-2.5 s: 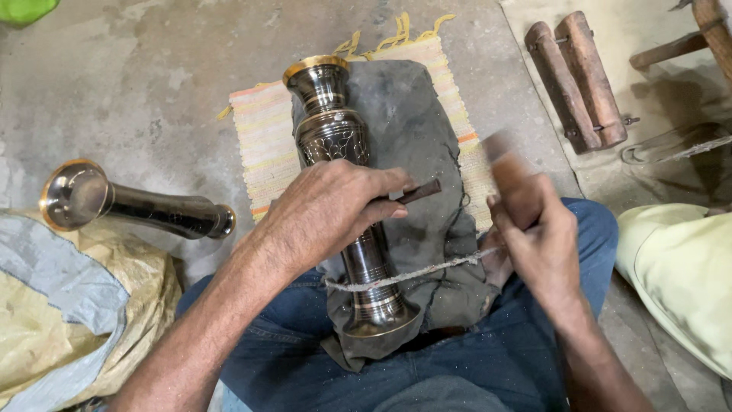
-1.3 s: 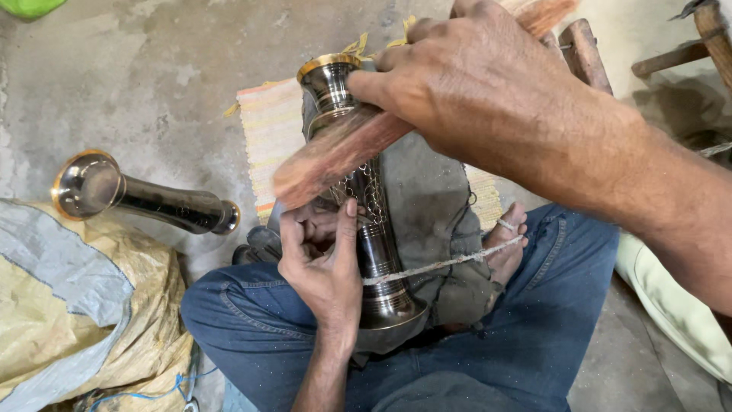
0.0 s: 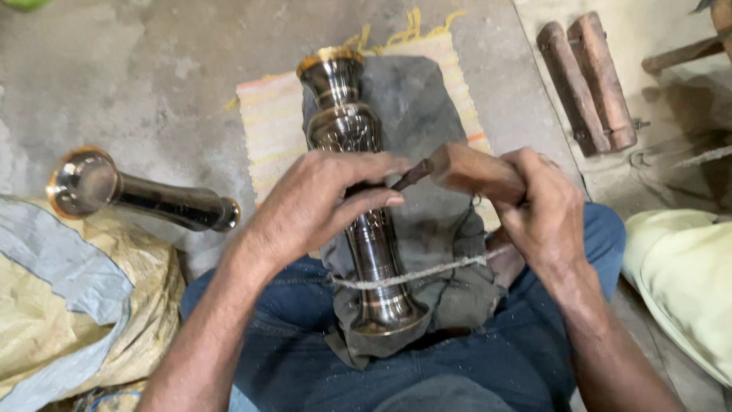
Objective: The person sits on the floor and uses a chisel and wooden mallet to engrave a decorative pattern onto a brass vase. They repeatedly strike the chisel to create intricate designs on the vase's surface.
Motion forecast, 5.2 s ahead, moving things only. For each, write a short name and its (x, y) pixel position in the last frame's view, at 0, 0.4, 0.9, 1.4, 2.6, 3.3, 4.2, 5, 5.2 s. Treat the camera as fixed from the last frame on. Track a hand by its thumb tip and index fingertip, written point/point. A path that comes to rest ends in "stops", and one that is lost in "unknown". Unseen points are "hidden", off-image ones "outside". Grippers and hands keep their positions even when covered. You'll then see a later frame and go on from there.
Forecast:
wooden mallet: (494, 181) (465, 127) (372, 95) (370, 135) (394, 86) (502, 136) (449, 99) (349, 102) (349, 107)
metal chisel: (400, 183) (371, 168) (320, 203) (332, 215) (337, 178) (390, 158) (359, 159) (321, 193) (321, 195)
left hand: (396, 207)/(409, 172) (375, 190)/(360, 153) (336, 203)/(314, 193) (345, 216)/(319, 209) (352, 187)/(329, 175) (388, 186)/(393, 148) (365, 179)/(351, 144) (337, 191)/(318, 188) (339, 194)/(316, 198)
right hand: (500, 193)/(506, 169) (477, 147)/(480, 118) (389, 92)/(375, 66) (399, 110)/(359, 92) (413, 92)/(414, 55) (490, 155)/(506, 134) (458, 112)/(466, 86) (371, 79)/(337, 63) (367, 79)/(325, 59)

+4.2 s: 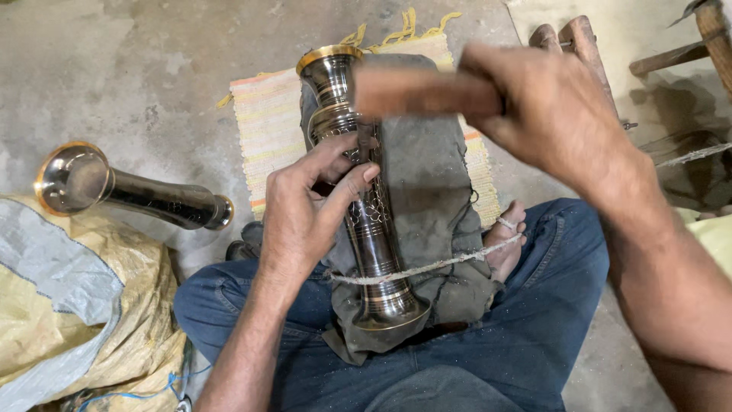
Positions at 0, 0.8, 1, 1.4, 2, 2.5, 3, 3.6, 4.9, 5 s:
wooden mallet: (457, 94) (365, 92) (365, 98) (350, 104) (434, 79) (441, 91) (470, 159) (493, 194) (465, 115) (454, 140)
metal chisel: (365, 152) (326, 187) (326, 189) (321, 187) (345, 158) (353, 151) (379, 178) (396, 206) (360, 170) (362, 180)
left hand: (372, 173)/(357, 137) (343, 185)/(322, 182) (344, 188)/(320, 192) (341, 188)/(321, 200) (362, 171)/(339, 148) (363, 168)/(342, 141) (383, 206)/(382, 169) (392, 226)/(410, 195) (361, 203)/(355, 166) (364, 205)/(356, 172)
right hand: (466, 107)/(475, 81) (388, 70)/(353, 51) (384, 69)/(342, 47) (367, 88)/(331, 53) (437, 72)/(441, 52) (455, 94)/(453, 65) (480, 184)/(476, 142) (494, 177)/(506, 177) (470, 149)/(486, 131) (470, 146)/(480, 135)

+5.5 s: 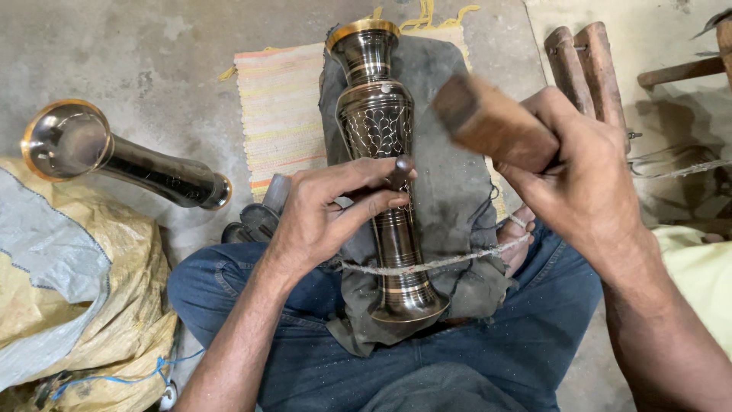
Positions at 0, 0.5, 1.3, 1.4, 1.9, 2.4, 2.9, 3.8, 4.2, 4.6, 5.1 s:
wooden mallet: (512, 133) (504, 159) (471, 96) (469, 83) (439, 64) (511, 95) (531, 124) (560, 162) (526, 143) (503, 106) (485, 78)
metal chisel: (399, 176) (404, 189) (350, 171) (348, 171) (357, 166) (394, 159) (432, 155) (457, 181) (432, 156) (394, 162) (397, 156)
left hand: (390, 199)/(393, 166) (399, 211)/(400, 178) (368, 175)/(349, 163) (366, 176)/(345, 164) (378, 175)/(361, 161) (405, 175)/(394, 149) (426, 190)/(419, 151) (444, 209)/(456, 175) (427, 191)/(422, 151) (407, 173)/(388, 153) (412, 175)/(391, 153)
right hand: (500, 150)/(521, 135) (526, 173)/(536, 154) (478, 105)/(483, 65) (464, 85)/(473, 48) (454, 84)/(432, 37) (522, 100)/(520, 66) (524, 168)/(540, 153) (523, 171)/(552, 168) (529, 162)/(538, 157) (514, 119)/(529, 85) (517, 95)/(523, 61)

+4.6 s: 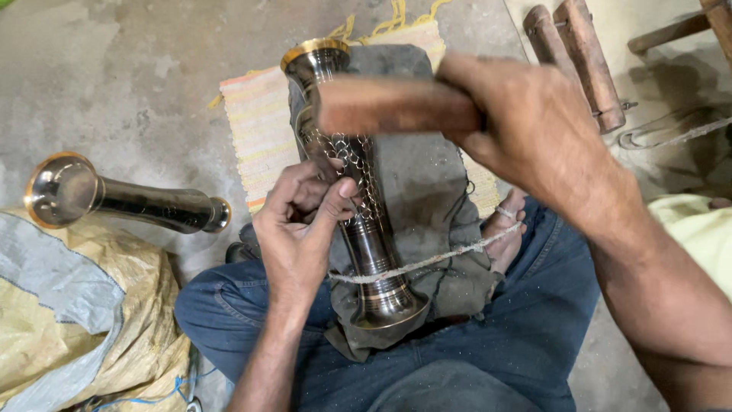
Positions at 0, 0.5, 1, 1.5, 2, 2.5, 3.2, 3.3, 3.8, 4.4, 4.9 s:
wooden mallet: (429, 108) (406, 84) (463, 137) (512, 134) (516, 137) (524, 156) (445, 108) (435, 111) (485, 144) (459, 163) (383, 131)
metal chisel: (337, 175) (340, 169) (378, 170) (403, 179) (404, 175) (415, 183) (353, 174) (354, 176) (400, 171) (328, 178) (300, 202)
left hand: (349, 185)/(334, 167) (355, 186)/(336, 166) (385, 193)/(373, 156) (395, 210)/(395, 176) (397, 205)/(397, 169) (405, 208)/(409, 177) (370, 196)/(346, 170) (369, 195)/(340, 169) (401, 194)/(397, 160) (343, 193)/(319, 166) (320, 200)/(296, 200)
right hand: (443, 118)/(448, 84) (442, 95)/(437, 63) (470, 154)/(476, 122) (484, 173)/(502, 166) (483, 167)/(507, 143) (487, 179)/(509, 158) (451, 116)/(464, 84) (460, 130)/(466, 97) (498, 157)/(500, 135) (476, 181)/(464, 143) (387, 139)/(372, 97)

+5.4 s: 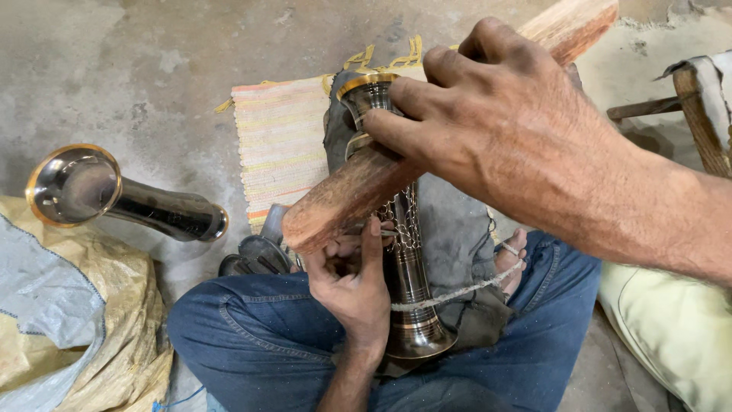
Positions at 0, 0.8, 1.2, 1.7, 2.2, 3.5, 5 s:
wooden mallet: (429, 137) (519, 156) (575, 201) (524, 203) (525, 185) (470, 117) (520, 168)
metal chisel: (357, 231) (427, 188) (465, 212) (458, 213) (433, 199) (393, 195) (310, 182)
left hand: (374, 228)/(345, 219) (428, 213)/(424, 174) (451, 233)/(464, 204) (445, 234)/(457, 205) (429, 223)/(429, 185) (404, 210)/(386, 182) (320, 188)/(311, 175)
right hand: (420, 142)/(381, 110) (527, 157)/(535, 135) (536, 195)/(559, 187) (528, 214)/(539, 190) (525, 181)/(537, 168) (485, 122)/(486, 86) (497, 183)/(509, 177)

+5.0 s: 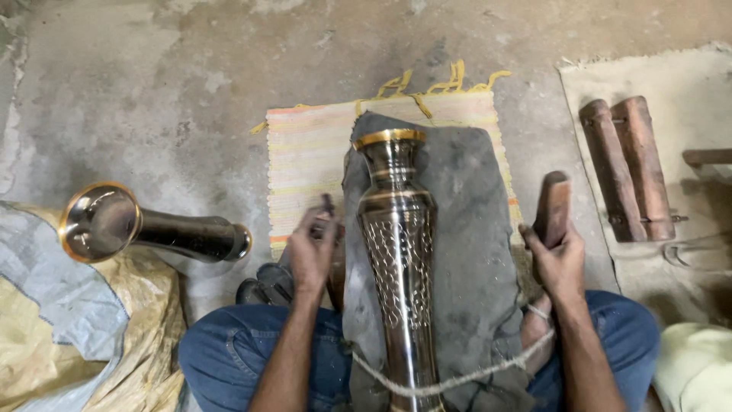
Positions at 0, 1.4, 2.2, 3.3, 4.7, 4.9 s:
wooden mallet: (552, 214) (529, 217) (555, 217) (512, 167) (512, 149) (517, 157)
metal chisel: (324, 215) (336, 244) (324, 264) (404, 231) (421, 227) (425, 230)
left hand: (333, 222)/(326, 207) (345, 248)/(343, 238) (329, 271)/(318, 267) (422, 246)/(397, 211) (437, 257)/(414, 218) (441, 261)/(420, 220)
right hand: (525, 229)/(540, 222) (505, 228)/(516, 218) (526, 230)/(536, 229) (515, 182)/(514, 148) (522, 193)/(540, 168) (531, 203)/(548, 174)

